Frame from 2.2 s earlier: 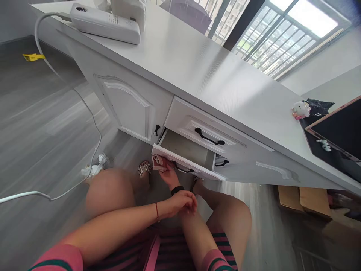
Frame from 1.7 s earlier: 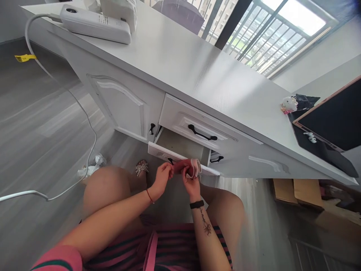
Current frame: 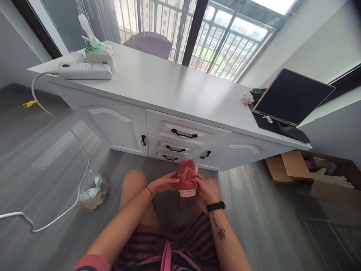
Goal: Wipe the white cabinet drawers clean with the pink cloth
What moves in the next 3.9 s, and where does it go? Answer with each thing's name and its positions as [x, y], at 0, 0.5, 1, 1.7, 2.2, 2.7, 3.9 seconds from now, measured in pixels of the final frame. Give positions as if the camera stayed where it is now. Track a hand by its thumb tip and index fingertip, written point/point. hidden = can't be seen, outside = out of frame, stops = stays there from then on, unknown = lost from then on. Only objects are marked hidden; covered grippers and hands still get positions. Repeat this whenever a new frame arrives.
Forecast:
pink cloth: [187, 178] [184, 164] [185, 164] [177, 185] [169, 202] [182, 205] [180, 186]
left hand: [180, 180]/[184, 173] [185, 167]/[186, 163] [186, 168]/[188, 166] [177, 186]/[178, 178] [169, 206]/[163, 193] [175, 219]/[173, 199] [170, 182]/[173, 176]
right hand: [192, 179]/[192, 176] [186, 163]/[185, 162] [187, 162]/[185, 159] [182, 188]/[178, 182] [169, 209]/[166, 202] [183, 228]/[174, 200] [199, 183]/[191, 176]

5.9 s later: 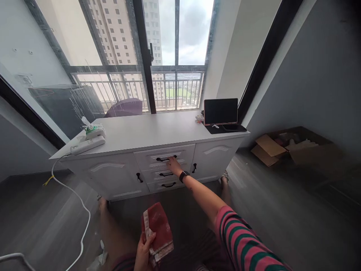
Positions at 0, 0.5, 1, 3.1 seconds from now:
pink cloth: [159, 230] [153, 230] [157, 244] [182, 154]
white drawer with black handle: [166, 158] [167, 168] [169, 184] [175, 190]
left hand: [158, 233]/[151, 227] [150, 236]/[146, 228] [151, 249]/[145, 235] [183, 161]/[185, 154]
right hand: [168, 162]/[167, 158] [166, 176]/[168, 172] [170, 195]/[171, 191] [177, 206]/[169, 197]

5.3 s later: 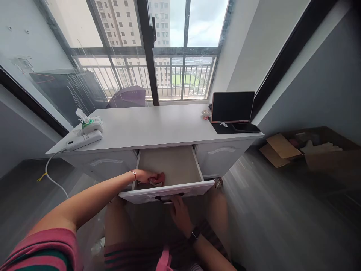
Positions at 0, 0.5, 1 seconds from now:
pink cloth: [158, 179] [155, 179] [133, 194]
left hand: [147, 182]/[152, 183] [152, 181]/[153, 179] [139, 210]/[131, 195]
right hand: [173, 206]/[167, 199] [179, 209]/[175, 200] [213, 187]/[211, 179]

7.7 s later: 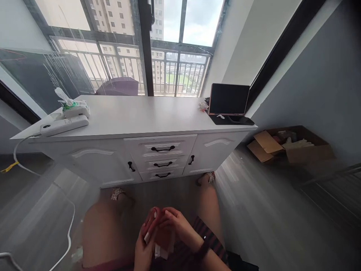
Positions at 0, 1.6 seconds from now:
pink cloth: [161, 230] [152, 185]
white drawer with black handle: [162, 163] [169, 190]
left hand: [154, 229]/[154, 218] [150, 182]/[147, 177]
right hand: [166, 210]/[162, 210] [167, 196]/[168, 198]

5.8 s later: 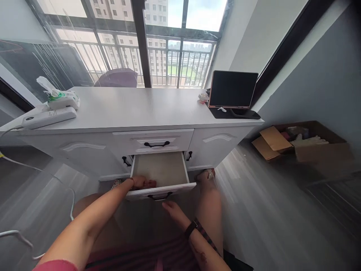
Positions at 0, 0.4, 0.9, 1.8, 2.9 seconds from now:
pink cloth: hidden [133, 181] [139, 191] [179, 190] [131, 205]
right hand: [163, 201]/[162, 205] [194, 185]/[192, 181] [189, 185]/[186, 185] [192, 177]/[188, 183] [189, 181]/[188, 182]

